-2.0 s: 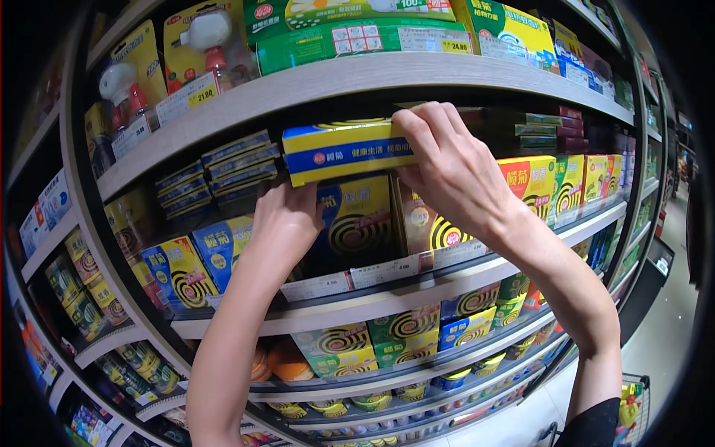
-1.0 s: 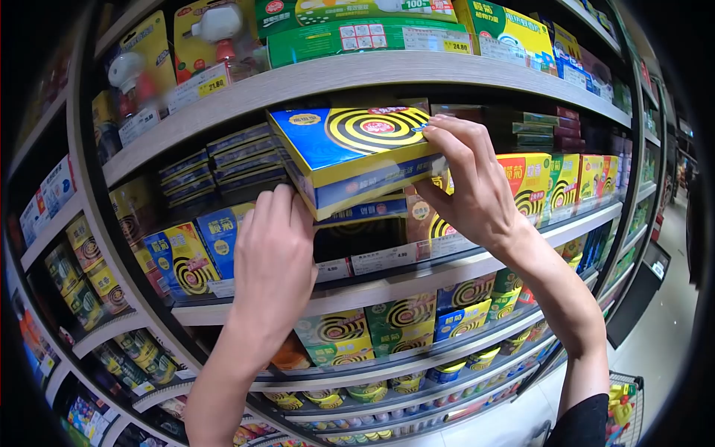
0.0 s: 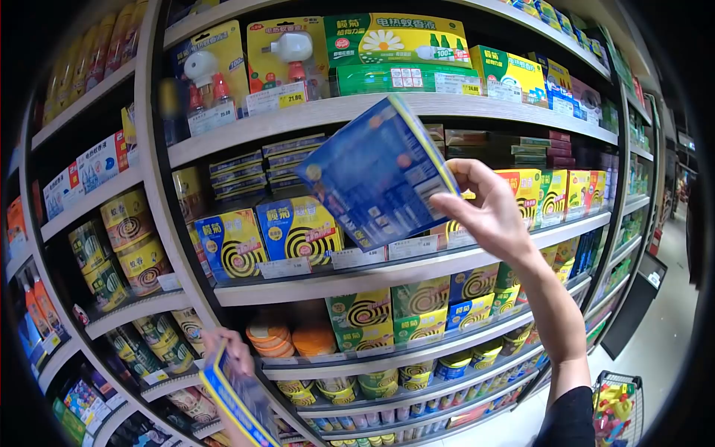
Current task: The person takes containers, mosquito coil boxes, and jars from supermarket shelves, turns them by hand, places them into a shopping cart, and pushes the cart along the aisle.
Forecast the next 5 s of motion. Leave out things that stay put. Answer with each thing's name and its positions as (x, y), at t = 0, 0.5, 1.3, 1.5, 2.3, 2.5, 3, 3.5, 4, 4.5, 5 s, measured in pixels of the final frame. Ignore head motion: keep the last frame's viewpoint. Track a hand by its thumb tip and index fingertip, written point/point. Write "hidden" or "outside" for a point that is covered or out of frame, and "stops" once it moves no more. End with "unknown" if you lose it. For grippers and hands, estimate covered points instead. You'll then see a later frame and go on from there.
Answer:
blue and yellow mosquito coil box: (378, 173) (361, 228) (385, 290) (386, 208) (377, 209) (377, 212) (372, 216) stops
blue and yellow mosquito coil box: (240, 400) (284, 387) (340, 401) (335, 383) (291, 443) outside (292, 446) (394, 438) (479, 419) (504, 340) (406, 169)
left hand: (196, 335)/(223, 331) (261, 285)/(331, 284) (367, 338)/(350, 290) (331, 313)/(298, 266) (256, 407)/(252, 391) (259, 421)/(256, 409) (259, 426)/(266, 423) (351, 407)/(367, 415) (463, 435)/(449, 402) (474, 372)/(446, 328) (397, 206)/(365, 162)
right hand: (437, 197)/(439, 172) (429, 256)/(419, 238) (417, 286)/(386, 235) (416, 222)/(402, 184) (387, 195)/(374, 171) (383, 188)/(381, 182) (376, 200)/(375, 174) outside/(416, 437) (503, 425)/(496, 417) (519, 396)/(544, 331) (448, 193)/(452, 166)

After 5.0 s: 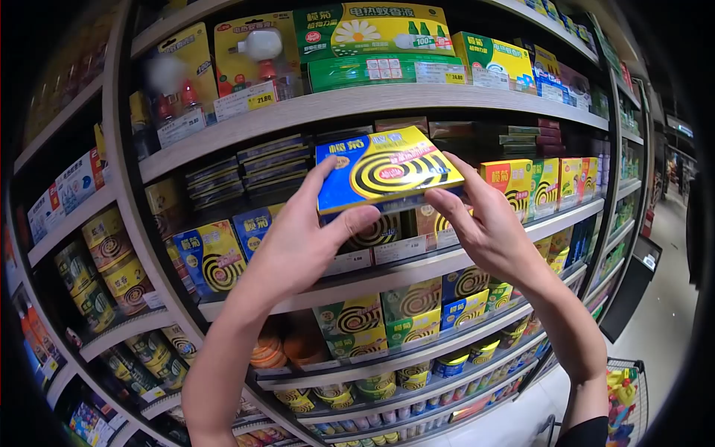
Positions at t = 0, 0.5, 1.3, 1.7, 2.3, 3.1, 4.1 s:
blue and yellow mosquito coil box: (385, 170) (369, 142) (347, 142) stops
left hand: (377, 213)/(340, 164) (351, 148)/(330, 138) (315, 151)/(311, 157) (319, 159)/(312, 165) (339, 188)/(334, 168) (330, 187)/(318, 167) (322, 169)/(309, 171)
right hand: (434, 194)/(437, 163) (408, 136)/(421, 145) (381, 140)/(385, 141) (379, 139)/(385, 138) (375, 164)/(373, 146) (380, 159)/(377, 145) (380, 159)/(375, 149)

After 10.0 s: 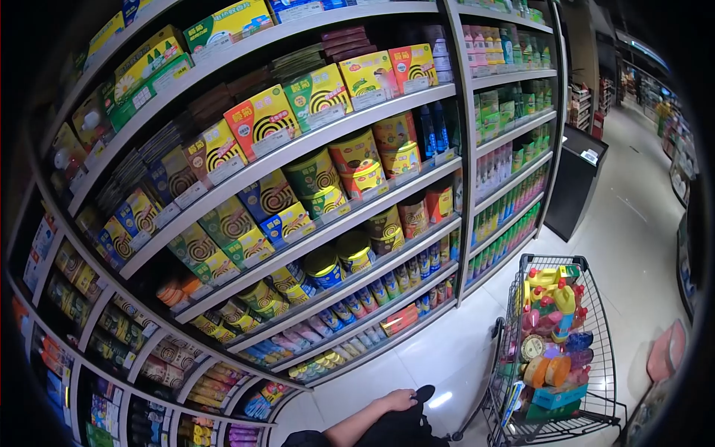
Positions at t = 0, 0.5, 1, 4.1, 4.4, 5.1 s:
wire shopping cart: (553, 346) (553, 363) (555, 349) hidden (568, 231) (585, 230)

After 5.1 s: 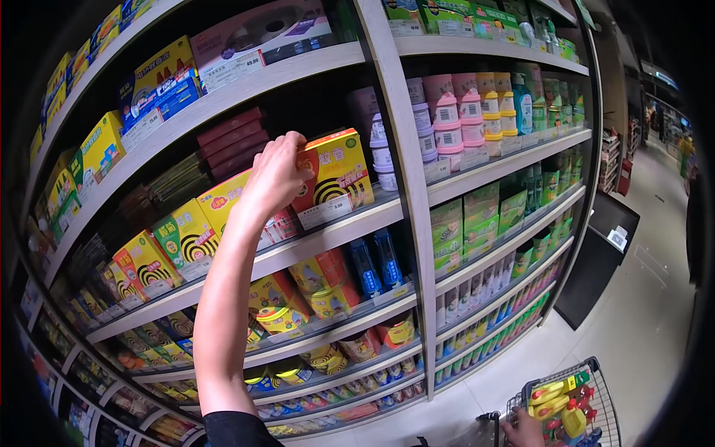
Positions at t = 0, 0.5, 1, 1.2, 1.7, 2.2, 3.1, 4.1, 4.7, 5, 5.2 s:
red and yellow mosquito coil box: (332, 175) (318, 199) (418, 394) (414, 399) (400, 397) (375, 395) (484, 440) hidden outside stops
wire shopping cart: (564, 413) (541, 444) stops
left hand: (307, 171)/(299, 142) (273, 228)/(264, 188) (414, 361)/(413, 355) (404, 349)/(407, 358) (362, 364)/(375, 358) (383, 377)/(421, 375) (488, 414)/(491, 419) (530, 426)/(525, 427) (507, 424)/(502, 425) (494, 422)/(490, 423) (472, 415)/(471, 415)
right hand: (503, 425)/(515, 413) (476, 418)/(487, 396) (439, 420)/(439, 407) (438, 423)/(437, 415) (430, 420)/(429, 410) outside/(358, 424) outside/(500, 446) unknown

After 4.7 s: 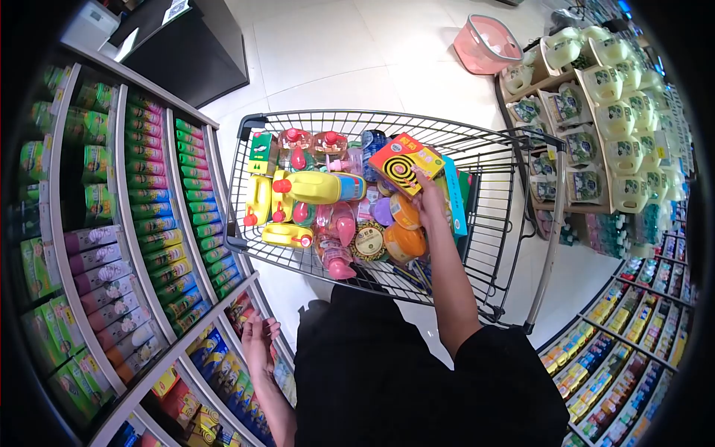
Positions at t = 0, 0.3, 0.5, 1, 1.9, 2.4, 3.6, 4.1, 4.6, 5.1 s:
left hand: (256, 318)/(260, 311) (250, 332)/(254, 325) (236, 353)/(239, 345) unknown
right hand: (418, 173)/(413, 178) (420, 185)/(420, 188) (401, 197)/(398, 196) (219, 364)/(222, 346) (223, 359)/(222, 348) (203, 383)/(205, 368) outside/(240, 441) outside/(243, 442) outside/(246, 446) outside/(240, 444)

